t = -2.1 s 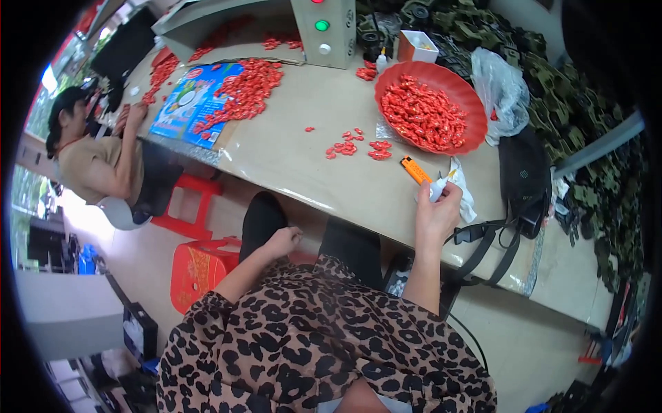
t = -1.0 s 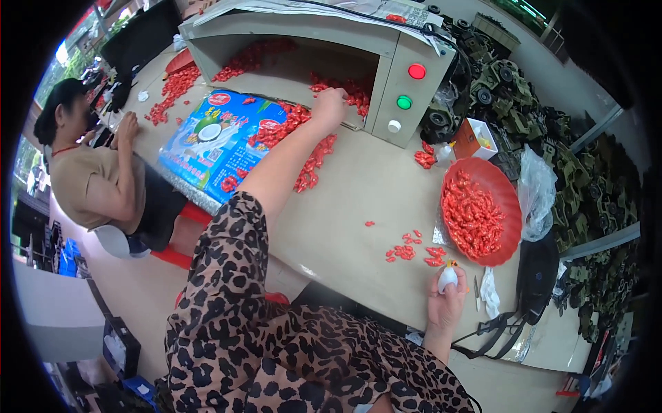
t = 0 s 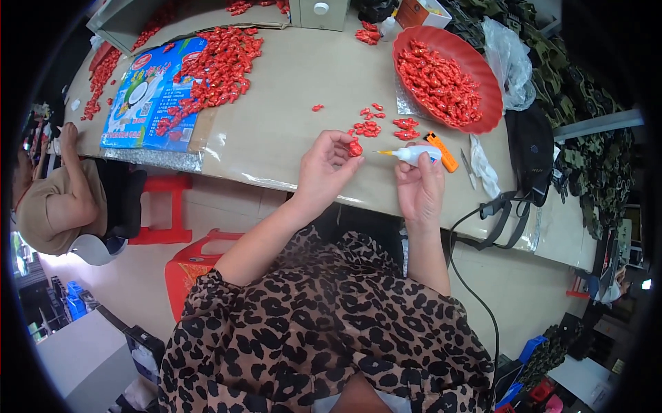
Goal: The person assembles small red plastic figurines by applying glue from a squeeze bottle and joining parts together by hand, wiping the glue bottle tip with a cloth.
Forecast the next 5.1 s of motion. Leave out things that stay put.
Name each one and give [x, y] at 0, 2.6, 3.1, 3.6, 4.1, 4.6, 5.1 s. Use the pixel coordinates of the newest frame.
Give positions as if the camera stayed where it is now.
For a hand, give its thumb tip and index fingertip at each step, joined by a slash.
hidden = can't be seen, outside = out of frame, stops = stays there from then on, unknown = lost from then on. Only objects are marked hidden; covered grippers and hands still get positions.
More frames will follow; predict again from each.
white squeeze glue bottle with yellow tip: [416, 155] [408, 167] [411, 166] [423, 157] [410, 164] stops
left hand: [363, 159]/[353, 142] [359, 164]/[345, 148] [358, 163]/[347, 146] [345, 145]/[356, 149] stops
right hand: [429, 155]/[422, 146] [400, 171]/[412, 162] [407, 168]/[417, 160] [438, 156]/[428, 147] [407, 165]/[416, 156] [403, 166]/[412, 159] [402, 167]/[411, 159]

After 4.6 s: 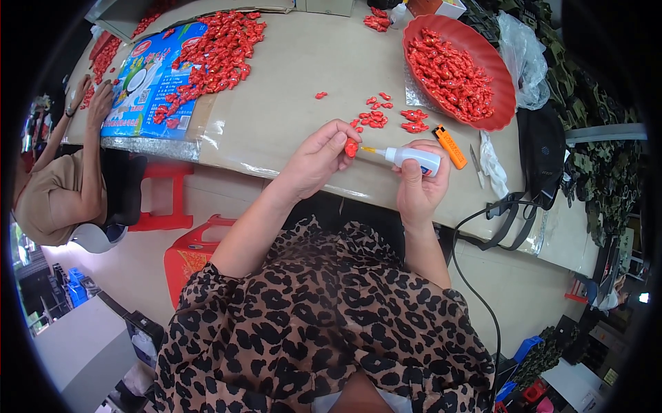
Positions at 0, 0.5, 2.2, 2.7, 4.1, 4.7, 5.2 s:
white squeeze glue bottle with yellow tip: [414, 159] [413, 160] [426, 147] [419, 143] [387, 125] [422, 157] [417, 171]
red plastic figurine body: [351, 148] [352, 147] [355, 137] [336, 129] [344, 133] [372, 149] [375, 159]
small red plastic figurine part: hidden hidden hidden hidden hidden [401, 143] [387, 158]
left hand: [346, 134]/[359, 142] [344, 134]/[356, 138] [347, 143]/[348, 126] [320, 129]/[330, 122] [328, 132]/[335, 125] [358, 144]/[371, 140] [363, 155]/[374, 150]
right hand: [409, 161]/[419, 153] [408, 161]/[418, 153] [429, 152]/[431, 137] [414, 148]/[421, 126] [381, 129]/[386, 120] [412, 143]/[408, 148] [399, 155]/[398, 164]

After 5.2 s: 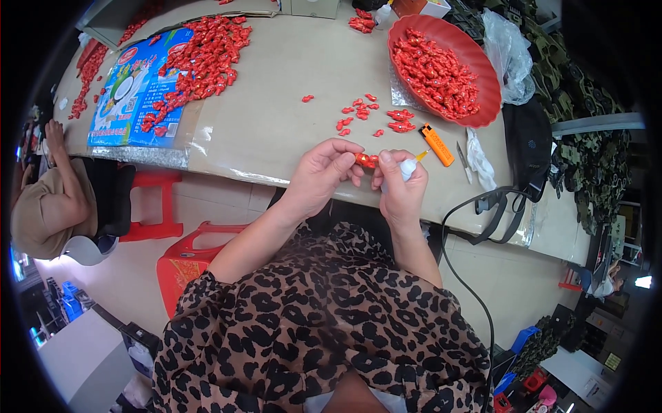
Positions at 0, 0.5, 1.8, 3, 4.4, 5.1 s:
right hand: [387, 155]/[385, 164] [388, 147]/[387, 158] [375, 152]/[379, 158] [383, 152]/[379, 156] [377, 166]/[377, 165] [373, 173]/[378, 171]

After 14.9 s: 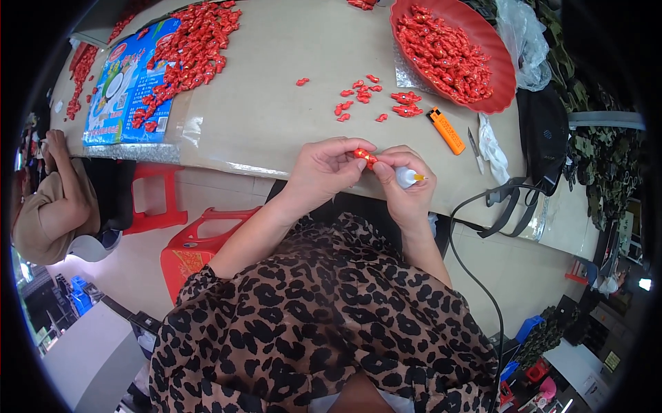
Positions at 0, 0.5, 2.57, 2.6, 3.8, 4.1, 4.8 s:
white squeeze glue bottle with yellow tip: [407, 177] [406, 175] [410, 170] [409, 171] [416, 165] [411, 161] [407, 145]
red plastic figurine body: [363, 156] [363, 155] [370, 144] [370, 144] [356, 141] [356, 136] [355, 127]
small red plastic figurine part: [371, 162] [371, 161] [374, 155] [373, 155] [358, 148] [363, 140] [368, 146]
left hand: [365, 166]/[376, 150] [366, 165]/[377, 150] [366, 148]/[377, 136] [366, 147]/[378, 135] [371, 158]/[376, 133] [376, 153]/[375, 129] [357, 128]/[360, 116]
right hand: [377, 165]/[380, 163] [377, 165]/[380, 163] [380, 163]/[384, 155] [379, 163]/[384, 155] [387, 156]/[391, 151] [384, 153]/[389, 147] [408, 145]/[403, 125]

